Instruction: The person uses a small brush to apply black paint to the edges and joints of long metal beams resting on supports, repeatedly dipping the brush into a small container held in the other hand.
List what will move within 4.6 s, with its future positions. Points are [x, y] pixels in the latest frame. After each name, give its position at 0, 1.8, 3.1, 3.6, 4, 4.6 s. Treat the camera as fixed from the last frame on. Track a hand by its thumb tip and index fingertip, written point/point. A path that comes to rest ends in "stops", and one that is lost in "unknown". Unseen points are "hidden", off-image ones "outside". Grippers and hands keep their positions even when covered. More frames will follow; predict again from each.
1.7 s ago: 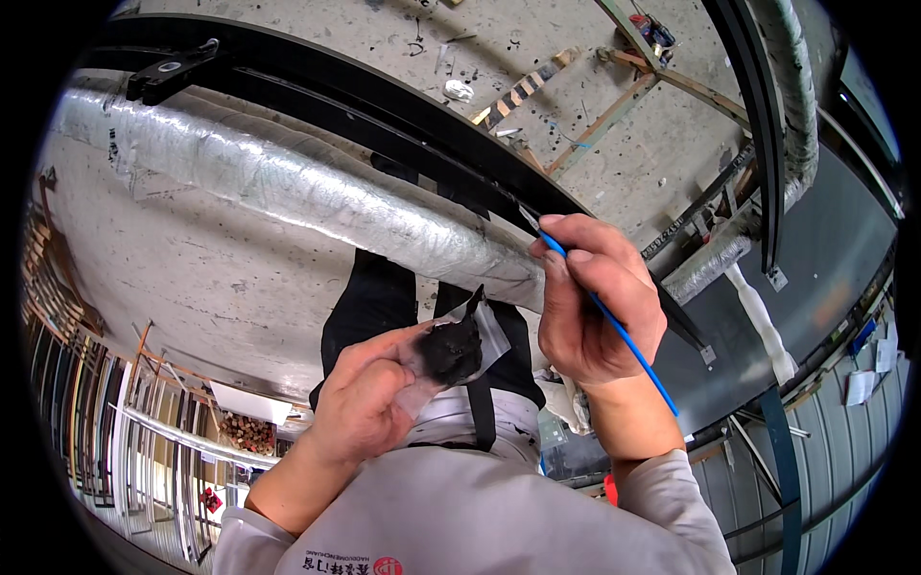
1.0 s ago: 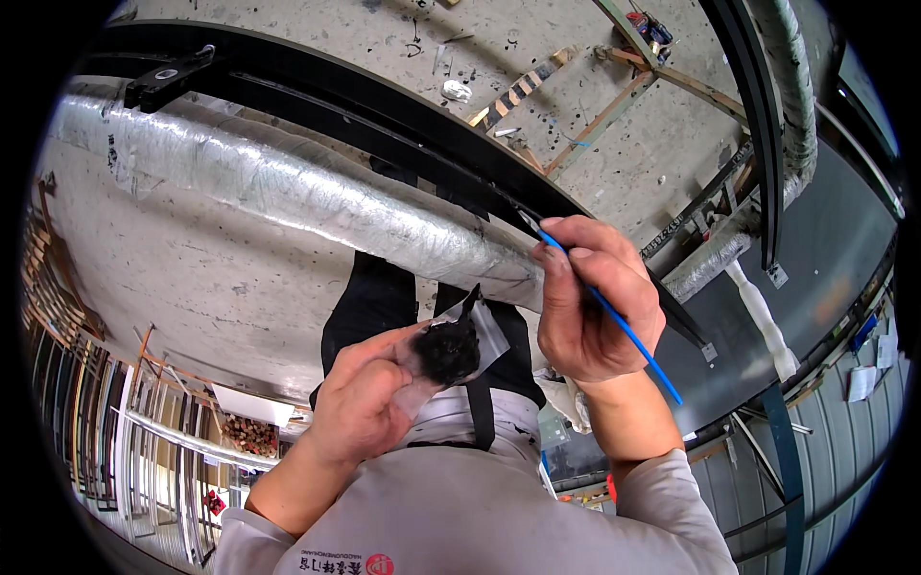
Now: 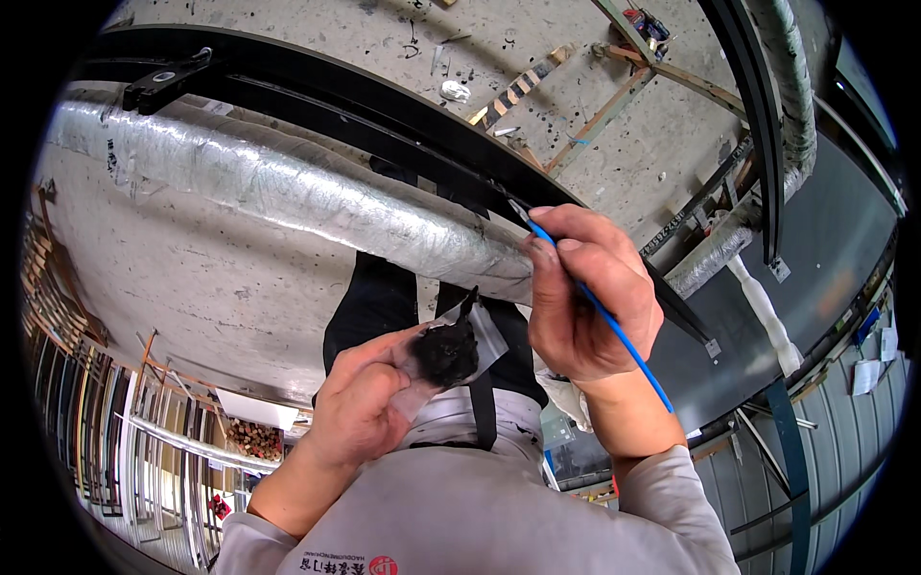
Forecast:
thin blue paintbrush: [594, 300] [582, 305] [632, 361] [671, 390] [691, 374] [720, 370]
small clear plastic bag of black paint: hidden [445, 357] [455, 370] [541, 392] [636, 396] [682, 397]
right hand: [531, 241]/[571, 248] [516, 237]/[558, 240] [619, 335]/[641, 340] [669, 371]/[680, 373] [689, 361]/[695, 360] [717, 360]/[723, 358]

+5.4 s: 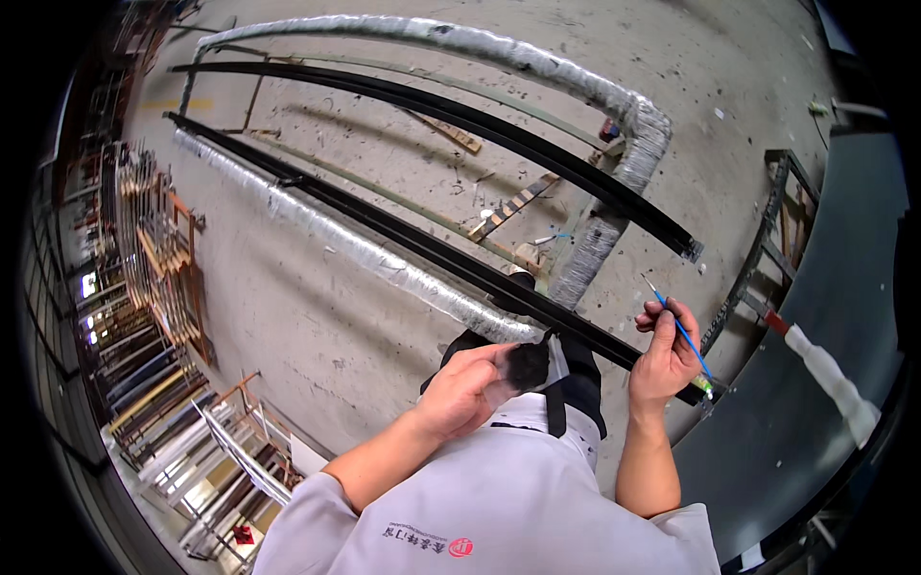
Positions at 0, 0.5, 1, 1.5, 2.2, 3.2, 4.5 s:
thin blue paintbrush: [681, 328] [665, 291] [395, 202] [353, 176] [416, 173] [401, 186] [482, 104]
small clear plastic bag of black paint: [527, 367] [467, 344] [361, 180] [359, 155] [393, 157] [383, 155] [380, 182]
left hand: [497, 373]/[531, 347] [441, 358]/[475, 327] [341, 188]/[373, 172] [338, 159]/[370, 146] [367, 160]/[404, 151] [360, 157]/[396, 147] [354, 185]/[386, 178]
right hand: [669, 317]/[671, 301] [641, 279]/[644, 263] [394, 196]/[391, 177] [358, 173]/[353, 151] [407, 174]/[408, 156] [403, 188]/[396, 166] [463, 111]/[465, 99]

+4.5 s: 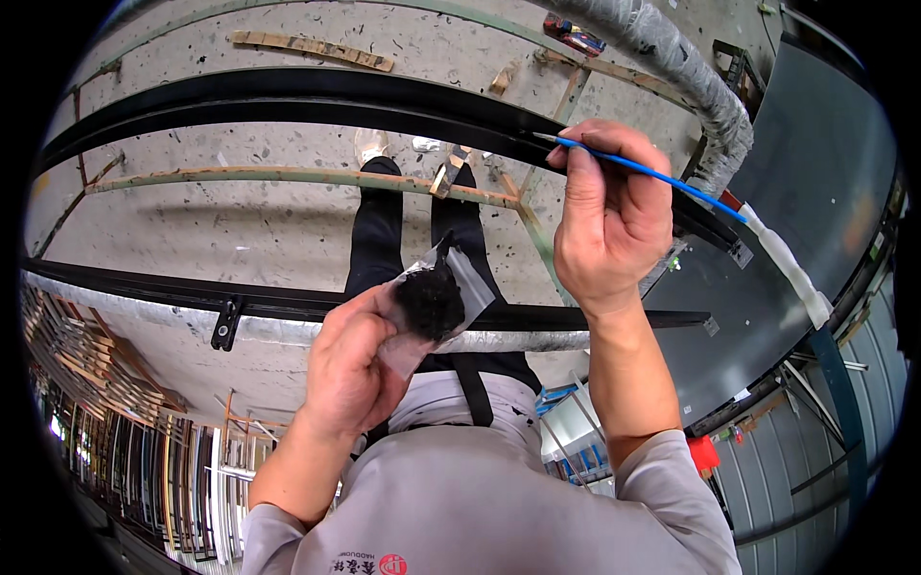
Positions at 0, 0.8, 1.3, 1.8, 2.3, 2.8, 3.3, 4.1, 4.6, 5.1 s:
thin blue paintbrush: [643, 170] [639, 177] [645, 183] [645, 185] [627, 172] [643, 179] [645, 170] [642, 225] [602, 216] [613, 218]
right hand: [575, 149]/[591, 134] [579, 157]/[588, 136] [580, 160]/[595, 141] [587, 159]/[596, 139] [556, 150]/[568, 134] [573, 155]/[586, 141] [576, 149]/[584, 134] [597, 187]/[612, 174] [548, 176]/[566, 166] [555, 177]/[572, 168]

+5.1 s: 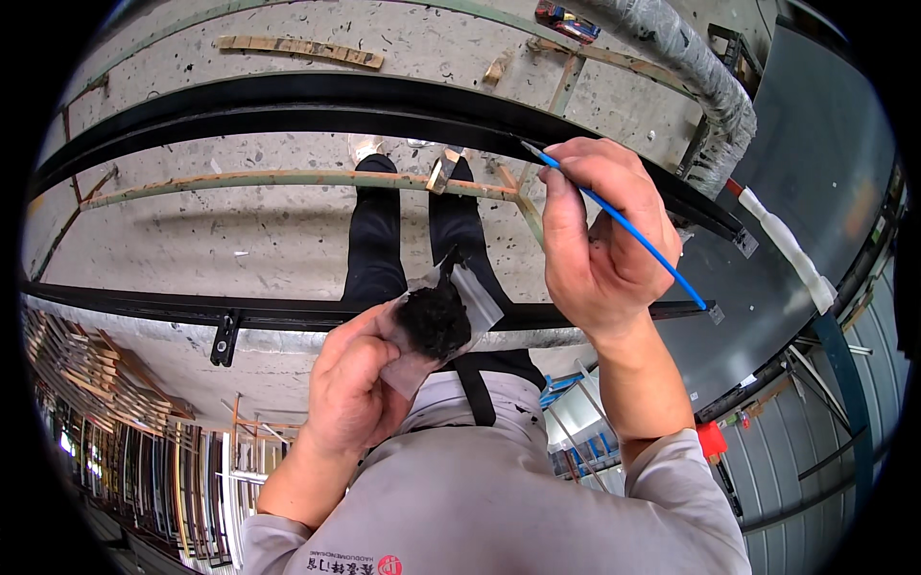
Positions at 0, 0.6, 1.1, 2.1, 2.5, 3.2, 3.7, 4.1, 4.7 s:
thin blue paintbrush: [617, 217] [733, 282] [687, 246] [686, 242] stops
small clear plastic bag of black paint: [435, 322] [451, 323] [492, 327] [500, 324] [501, 327] [500, 329] [504, 327] [509, 327] [513, 329]
left hand: [387, 346]/[433, 305] [403, 350]/[440, 311] [451, 351]/[487, 316] [456, 352]/[494, 316] [456, 355]/[495, 317] [456, 355]/[495, 316] [461, 354]/[499, 319] [468, 354]/[505, 320] [473, 357]/[508, 319]
right hand: [554, 174]/[572, 165] [706, 251]/[723, 246] [650, 211]/[666, 207] stops

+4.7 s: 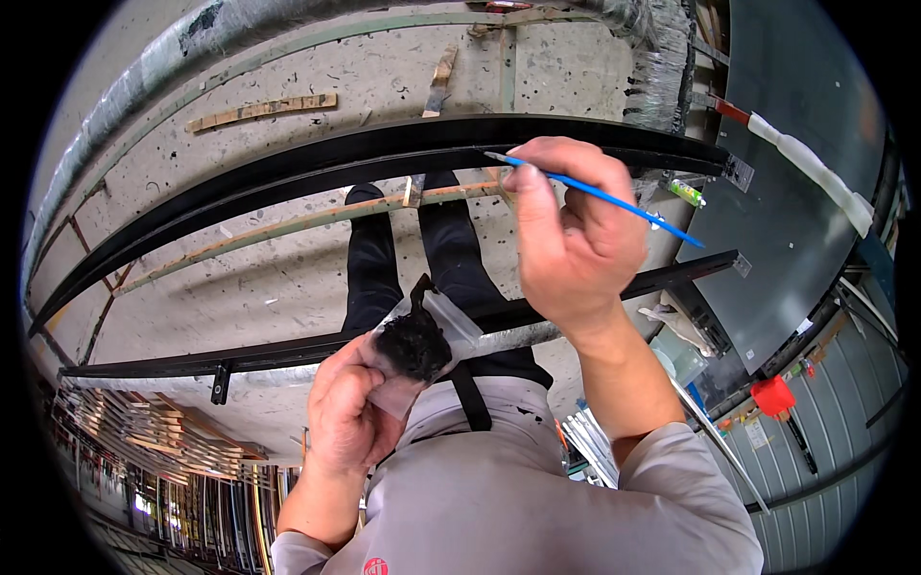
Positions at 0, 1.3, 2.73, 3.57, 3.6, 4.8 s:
thin blue paintbrush: [599, 193] [694, 206] [699, 196] [702, 195] [699, 194] [680, 183]
small clear plastic bag of black paint: [414, 346] [432, 340] stops
left hand: [371, 380]/[410, 337] [385, 371]/[422, 331] [393, 366]/[427, 331] [395, 367]/[433, 332] [395, 367]/[432, 332] [389, 372]/[426, 336]
right hand: [532, 170]/[543, 157] [654, 177]/[661, 169] [659, 169]/[664, 166] [661, 168]/[668, 166] [660, 168]/[665, 165] [631, 160]/[641, 161]

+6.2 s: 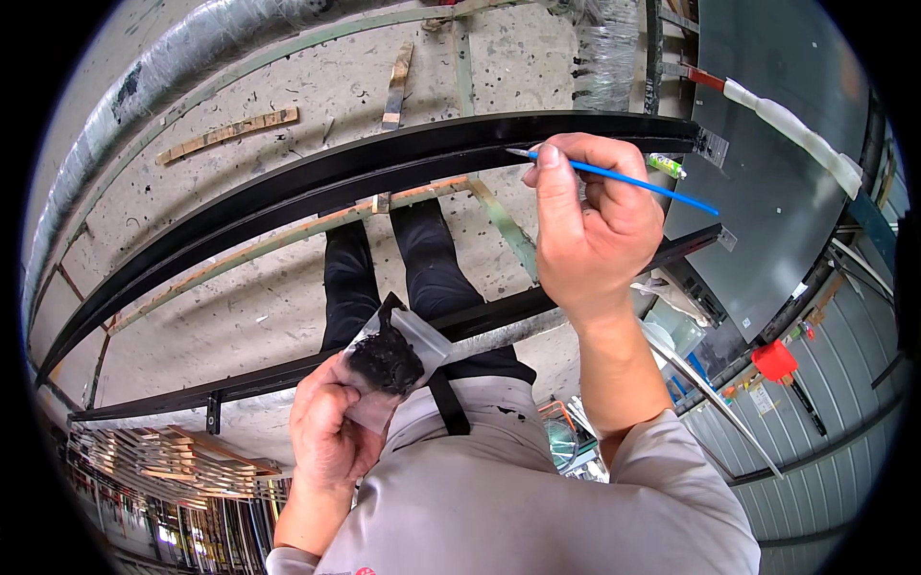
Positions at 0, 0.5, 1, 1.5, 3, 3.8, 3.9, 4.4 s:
thin blue paintbrush: [617, 177] [626, 173] [681, 176] [693, 174] [615, 407] [710, 183] [697, 166] [693, 161]
small clear plastic bag of black paint: [387, 364] [388, 363] [406, 357] [418, 351] [495, 351] [460, 319] [465, 316] [475, 305]
left hand: [347, 397]/[379, 354] [348, 397]/[383, 354] [366, 390]/[397, 355] [375, 384]/[405, 344] [452, 385]/[488, 357] [419, 359]/[452, 308] [424, 359]/[459, 311] [436, 343]/[466, 298]
right hand: [553, 151]/[559, 146] [570, 151]/[576, 148] [634, 148]/[638, 147] [648, 147]/[650, 148] [561, 386]/[586, 382] [672, 164]/[677, 153] [659, 149]/[662, 139] [649, 146]/[654, 137]

